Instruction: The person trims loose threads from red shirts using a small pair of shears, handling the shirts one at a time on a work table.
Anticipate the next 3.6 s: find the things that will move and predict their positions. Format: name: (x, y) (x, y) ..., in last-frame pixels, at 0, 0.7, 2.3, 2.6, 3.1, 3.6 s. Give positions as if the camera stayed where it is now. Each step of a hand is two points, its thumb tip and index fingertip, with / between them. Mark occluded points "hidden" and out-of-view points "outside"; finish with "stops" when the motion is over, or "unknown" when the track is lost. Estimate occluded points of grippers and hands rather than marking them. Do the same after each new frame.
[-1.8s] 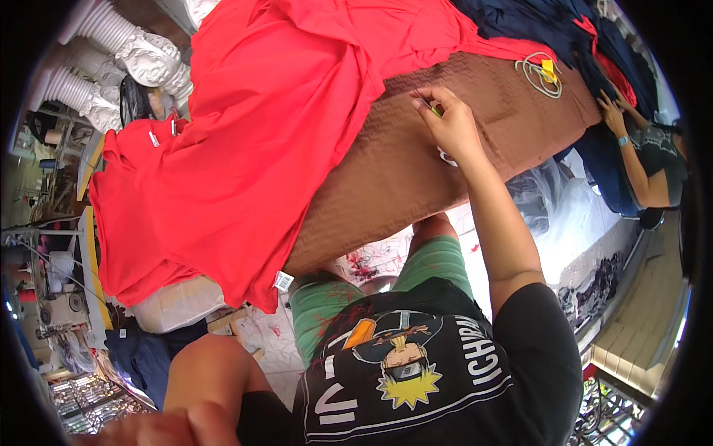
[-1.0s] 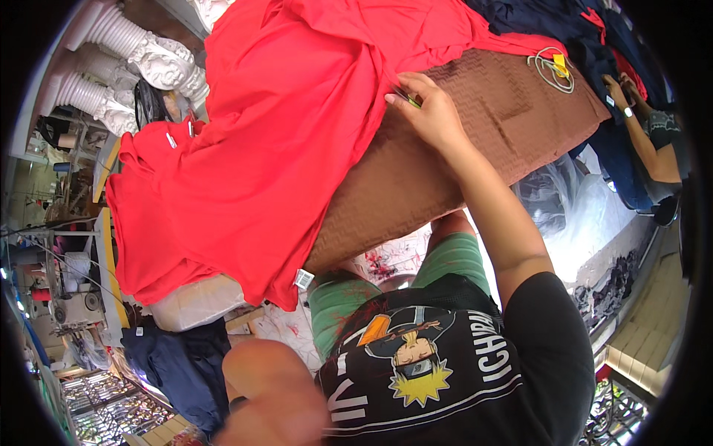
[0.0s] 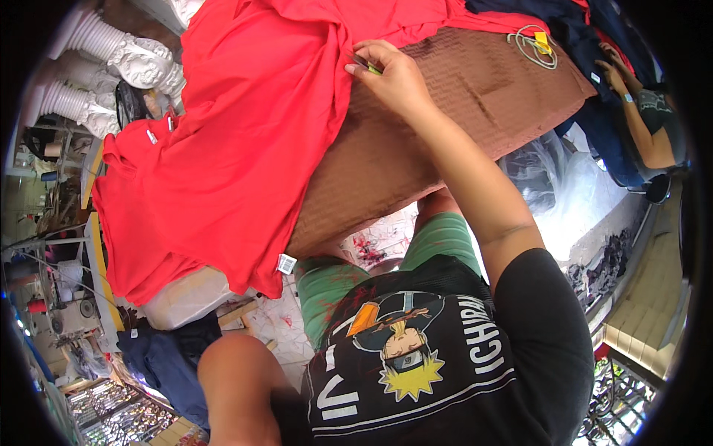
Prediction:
red sleeveless shirt: (254, 139) (285, 174) (285, 174) (285, 174) (285, 174) (302, 160)
small thread shears: (368, 65) (451, 143) (450, 147) (451, 148) (447, 149) (437, 162)
right hand: (350, 67)/(359, 57) (431, 134)/(436, 127) (435, 145)/(435, 134) (432, 147)/(433, 136) (429, 147)/(430, 136) (413, 170)/(409, 151)

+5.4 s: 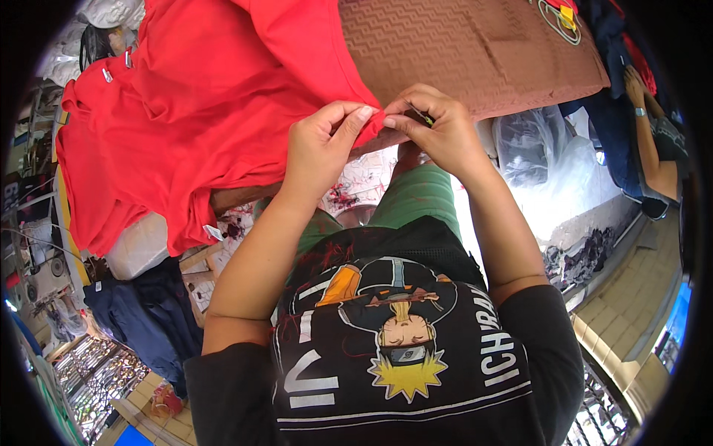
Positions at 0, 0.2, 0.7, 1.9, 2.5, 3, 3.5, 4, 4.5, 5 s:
red sleeveless shirt: (228, 106) (229, 108) (236, 114) (239, 119) (233, 119) (239, 122) (246, 114) (242, 116) stops
small thread shears: (422, 115) (421, 116) (436, 119) (439, 139) (431, 119) (444, 121) (447, 123) (429, 125) (420, 122) (410, 126)
left hand: (368, 114)/(368, 108) (385, 120)/(381, 111) (387, 115)/(378, 113) (343, 144)/(340, 131) (340, 126)/(343, 122) (385, 153)/(384, 136) (398, 120)/(392, 114) (397, 110)/(385, 104) (401, 114)/(388, 113) (374, 144)/(360, 129)
right hand: (388, 122)/(389, 112) (394, 122)/(396, 113) (429, 127)/(428, 111) (415, 146)/(419, 128) (405, 120)/(411, 117) (417, 119)/(408, 123) (428, 118)/(427, 106) (431, 135)/(429, 119) (427, 130)/(423, 118) (398, 136)/(401, 112)

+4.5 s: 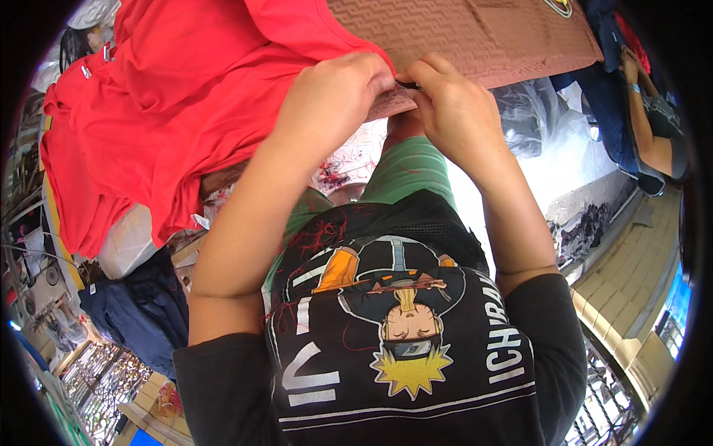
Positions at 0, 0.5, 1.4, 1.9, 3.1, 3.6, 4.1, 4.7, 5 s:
red sleeveless shirt: (215, 89) (215, 87) (210, 89) (189, 68) (187, 90) (187, 94) (193, 95) (198, 99) (206, 101)
small thread shears: (410, 86) (399, 89) (376, 109) (487, 8) (420, 31) (426, 49) (426, 61) (468, 81) (433, 85)
left hand: (389, 76)/(375, 76) (361, 110)/(347, 95) (348, 128)/(351, 118) (357, 45)/(379, 33) (323, 116)/(324, 98) (356, 89)/(340, 56) (348, 77)/(336, 55) (324, 65)/(327, 51) (380, 100)/(381, 77)
right hand: (417, 94)/(412, 81) (387, 100)/(389, 75) (385, 119)/(377, 103) (488, 18)/outside (371, 34)/(377, 63) (380, 48)/(372, 55) (383, 56)/(379, 57) (422, 74)/(427, 88) (397, 87)/(402, 85)

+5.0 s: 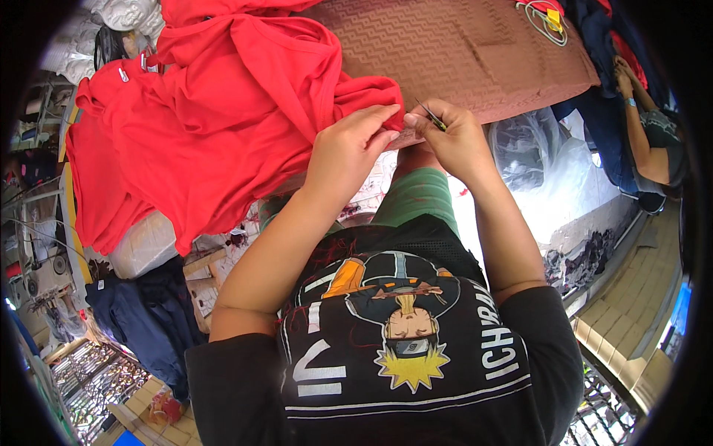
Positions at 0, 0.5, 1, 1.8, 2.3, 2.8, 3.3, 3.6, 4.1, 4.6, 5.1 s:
red sleeveless shirt: (245, 123) (246, 125) (240, 131) (271, 115) (266, 16) hidden (318, 63) (313, 60) (323, 46) (310, 37) (324, 37)
small thread shears: (436, 119) (445, 113) (411, 133) (400, 68) hidden (539, 21) (510, 104) (457, 101) (460, 33) hidden hidden
left hand: (389, 133)/(391, 112) (386, 117)/(383, 117) (389, 122)/(387, 120) outside (131, 18)/(147, 12) unknown
right hand: (405, 121)/(409, 119) (428, 117)/(434, 103) (409, 139)/(412, 128) (365, 59)/(376, 76) unknown

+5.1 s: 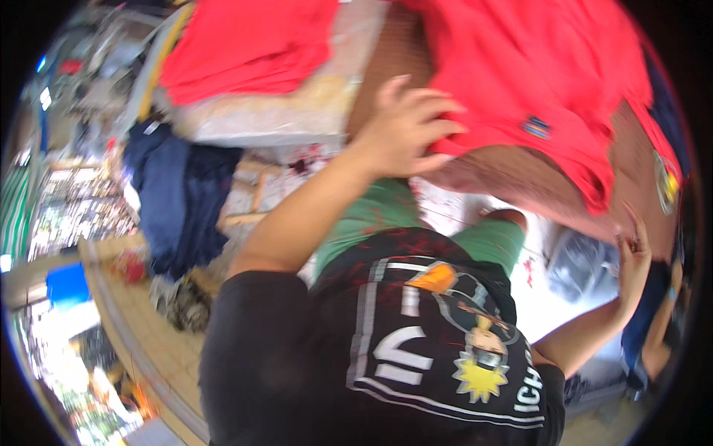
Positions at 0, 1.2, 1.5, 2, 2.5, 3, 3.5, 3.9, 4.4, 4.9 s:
red sleeveless shirt: (529, 72) (532, 68) (521, 81) (515, 92) stops
small thread shears: hidden hidden hidden (509, 191) (532, 178) (516, 194) (509, 183) (504, 182) (494, 190) (506, 189)
left hand: (442, 143)/(461, 120) (467, 105)/(466, 103) (443, 95)/(439, 83) (485, 177)/(503, 164) (490, 172)/(492, 166) (497, 161)/(490, 163) (497, 159)/(491, 162) (503, 159)/(493, 161) (478, 167)/(495, 151) (494, 158)/(489, 160)
right hand: (627, 245)/(629, 231) (635, 176)/(644, 166) (611, 186)/(613, 175) (485, 189)/(488, 179) (514, 169)/(523, 162) (506, 200)/(515, 185) (505, 189)/(511, 176) (499, 188)/(508, 177) (474, 189)/(475, 175) (499, 194)/(499, 176)

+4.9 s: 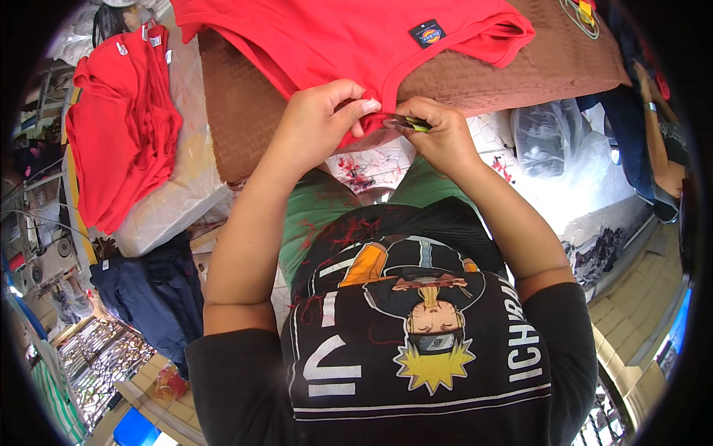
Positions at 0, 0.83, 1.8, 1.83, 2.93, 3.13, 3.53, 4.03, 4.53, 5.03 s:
small thread shears: (409, 122) (408, 109) (423, 119) (423, 119) (434, 123) (434, 123) (438, 123) (431, 114) (402, 119) (409, 114)
left hand: (370, 104)/(369, 107) (379, 96)/(376, 100) (344, 129)/(354, 111) (343, 127)/(352, 112) (350, 124)/(358, 102) (355, 127)/(363, 110) (357, 124)/(357, 119) (360, 109)/(366, 110) (361, 110)/(365, 110) (345, 132)/(339, 146)
right hand: (405, 131)/(394, 115) (403, 116)/(411, 103) (393, 125)/(396, 117) (394, 125)/(396, 117) (406, 126)/(408, 118) (406, 127)/(409, 118) (411, 126)/(411, 117) (414, 117)/(417, 103) (397, 128)/(404, 113) (403, 120)/(412, 105)

